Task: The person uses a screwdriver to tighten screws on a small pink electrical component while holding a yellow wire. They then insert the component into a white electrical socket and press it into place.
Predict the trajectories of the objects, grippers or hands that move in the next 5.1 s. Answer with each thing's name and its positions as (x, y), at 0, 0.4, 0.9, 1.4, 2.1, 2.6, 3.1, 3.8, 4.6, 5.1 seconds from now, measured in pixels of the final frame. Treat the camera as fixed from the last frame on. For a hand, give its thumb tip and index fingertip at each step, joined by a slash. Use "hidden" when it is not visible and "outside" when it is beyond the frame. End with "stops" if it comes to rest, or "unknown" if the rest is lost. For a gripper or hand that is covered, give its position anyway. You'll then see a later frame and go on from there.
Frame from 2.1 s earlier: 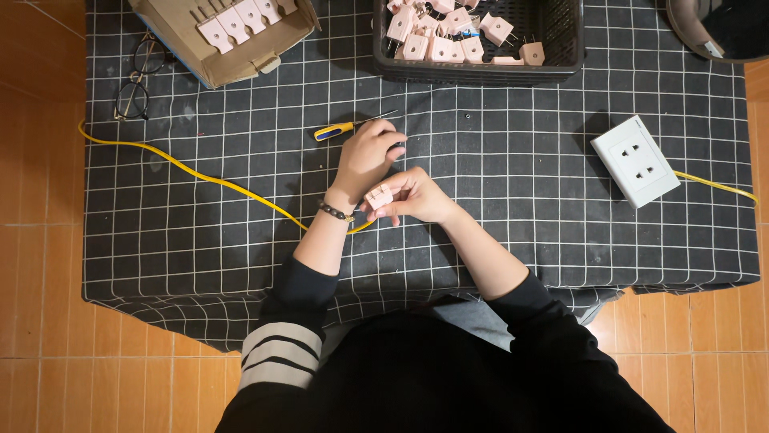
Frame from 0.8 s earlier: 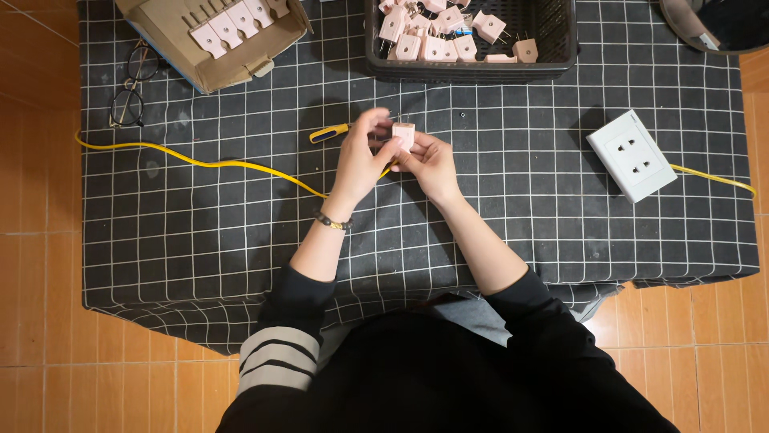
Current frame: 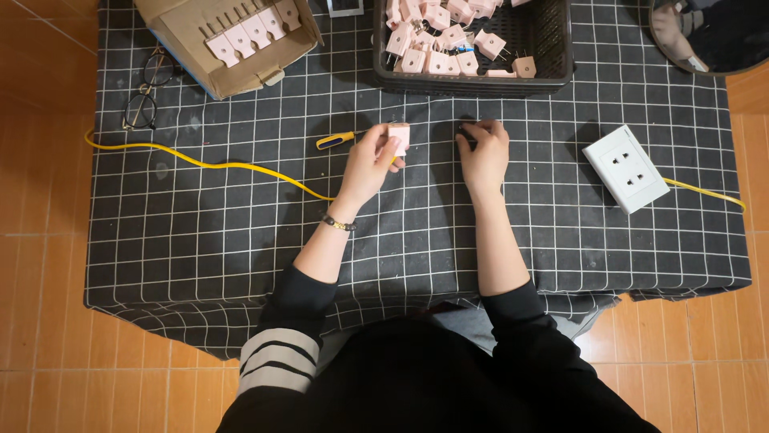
pink plug with yellow cord: (398, 137) (409, 144) (410, 145) (414, 147) (409, 143) (411, 138) (422, 131) (443, 122) stops
yellow-handled screwdriver: (346, 137) (346, 137) (346, 137) (346, 137) (346, 137) (346, 137) (349, 134) (389, 148) stops
tiny metal nut: (463, 124) (458, 124) (437, 133) hidden hidden hidden hidden hidden hidden hidden
left hand: (401, 134)/(399, 121) (412, 141)/(409, 128) (412, 142)/(410, 132) (415, 144)/(417, 130) (413, 135)/(413, 123) (414, 132)/(411, 120) (346, 141)/(349, 119) (391, 154)/(390, 144) (388, 147)/(389, 141) (383, 143)/(380, 128)
right hand: (457, 130)/(464, 119) (455, 126)/(459, 122) (437, 129)/(437, 128) (419, 136)/(413, 136) (421, 137)/(409, 136) (406, 147)/(403, 130) (414, 135)/(408, 126) (432, 125)/(436, 117) (424, 129)/(442, 128) (425, 133)/(444, 130)

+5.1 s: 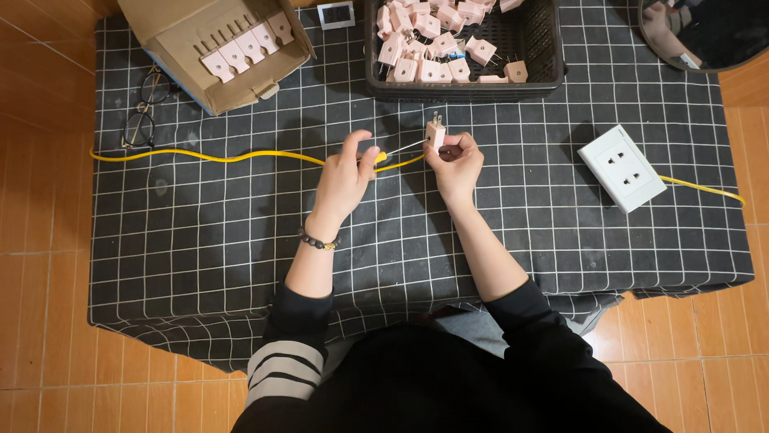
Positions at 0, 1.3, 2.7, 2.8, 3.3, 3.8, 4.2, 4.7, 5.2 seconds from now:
pink plug with yellow cord: (435, 135) (428, 138) (429, 138) (428, 138) (429, 139) (426, 139) (426, 136) (428, 151) (405, 156)
yellow-handled screwdriver: (381, 156) (376, 154) (376, 153) (376, 154) (376, 153) (368, 147) (342, 142) stops
left hand: (378, 153)/(374, 137) (379, 154)/(382, 150) (371, 148)/(367, 124) (369, 146)/(367, 126) (370, 147)/(367, 130) (367, 148)/(369, 141) (381, 149)/(383, 142) (427, 173)/(422, 136) (422, 164)/(418, 140)
right hand: (419, 140)/(438, 137) (417, 144)/(433, 137) (416, 143)/(433, 137) (416, 143)/(432, 137) (416, 144)/(432, 139) (415, 143)/(429, 137) (432, 131)/(428, 117) (431, 133)/(416, 128) (467, 155)/(500, 128)

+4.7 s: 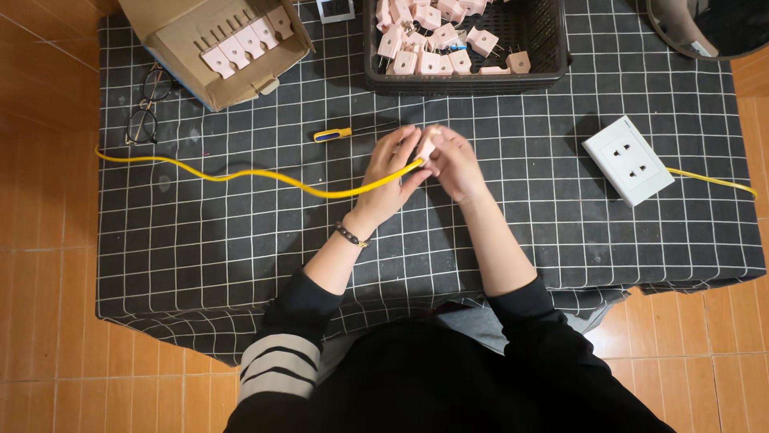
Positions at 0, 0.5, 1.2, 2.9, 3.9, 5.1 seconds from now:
pink plug with yellow cord: (427, 146) (402, 151) stops
white socket box with yellow cord: (628, 160) (628, 160) (513, 152) (426, 173) (419, 157) (422, 154)
left hand: (426, 168)/(421, 130) (420, 159)/(416, 135) (412, 158)/(408, 135) (399, 193)/(404, 126) (418, 187)/(404, 117) (418, 179)/(405, 125)
right hand: (430, 128)/(415, 122) (467, 149)/(500, 121) (493, 181)/(526, 125) unknown

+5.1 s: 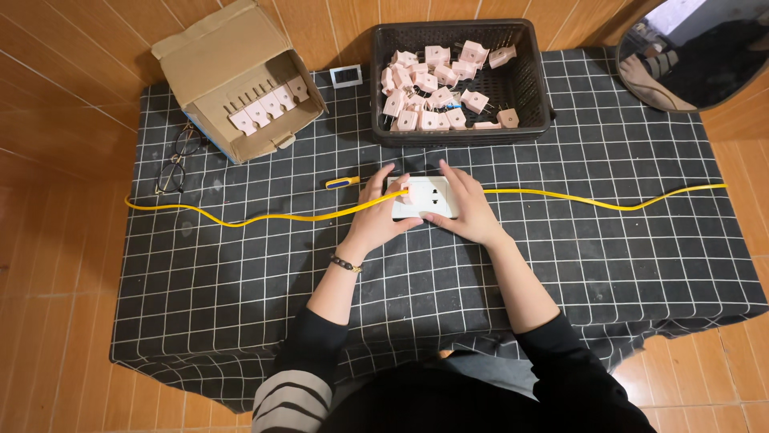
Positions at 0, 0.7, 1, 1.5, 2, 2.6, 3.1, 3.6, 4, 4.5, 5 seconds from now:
right hand: (425, 219)/(439, 162) (425, 219)/(431, 171) (426, 219)/(445, 158) (424, 216)/(446, 154) (425, 218)/(442, 159) (424, 218)/(431, 172) (424, 218)/(431, 175) (424, 218)/(430, 175) (424, 219)/(436, 166) stops

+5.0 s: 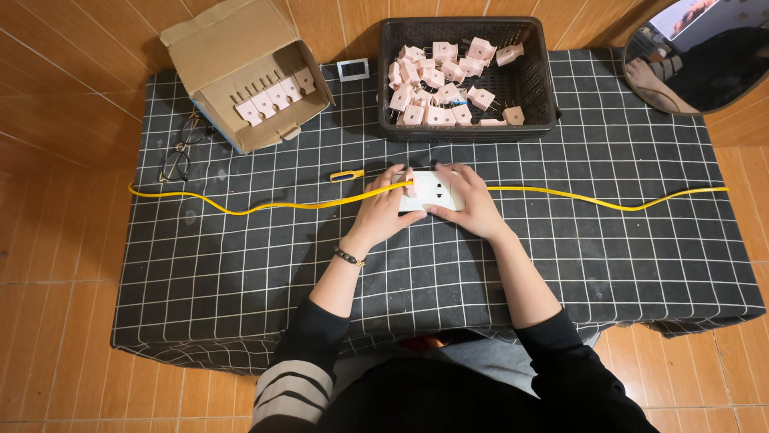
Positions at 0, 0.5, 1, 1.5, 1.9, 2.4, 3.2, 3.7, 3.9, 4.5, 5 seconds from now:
pink plug with yellow cord: (411, 186) (411, 186) (411, 186) (411, 186) (411, 186) (411, 186) (411, 186) (405, 187) (419, 200) (430, 196) (431, 189)
left hand: (423, 213)/(411, 166) (424, 212)/(411, 167) (424, 213)/(410, 161) (424, 212)/(408, 161) (423, 213)/(407, 160) (424, 213)/(408, 161) (425, 212)/(412, 166) (417, 191)/(417, 175) (426, 204)/(424, 189) (441, 199)/(435, 183) (431, 195)/(426, 184)

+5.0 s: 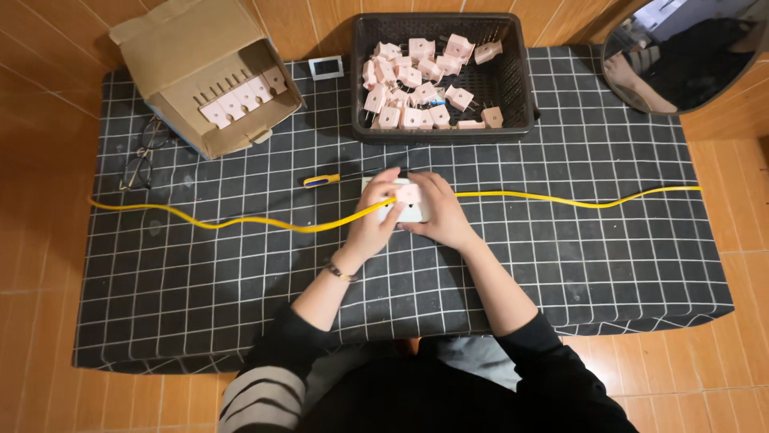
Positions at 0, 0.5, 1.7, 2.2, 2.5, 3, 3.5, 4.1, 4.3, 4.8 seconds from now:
left hand: (406, 202)/(401, 190) (415, 204)/(419, 185) (403, 220)/(383, 161) (400, 223)/(385, 162) (399, 225)/(386, 167) (400, 225)/(388, 165) (398, 223)/(387, 166) (399, 224)/(388, 163) (398, 223)/(384, 162) (399, 223)/(389, 167)
right hand: (402, 225)/(408, 175) (399, 226)/(405, 176) (418, 194)/(420, 155) (410, 190)/(419, 155) (415, 193)/(420, 155) (413, 190)/(407, 170) (413, 191)/(409, 166) (414, 189)/(413, 163) (415, 190)/(421, 155) (413, 191)/(410, 168)

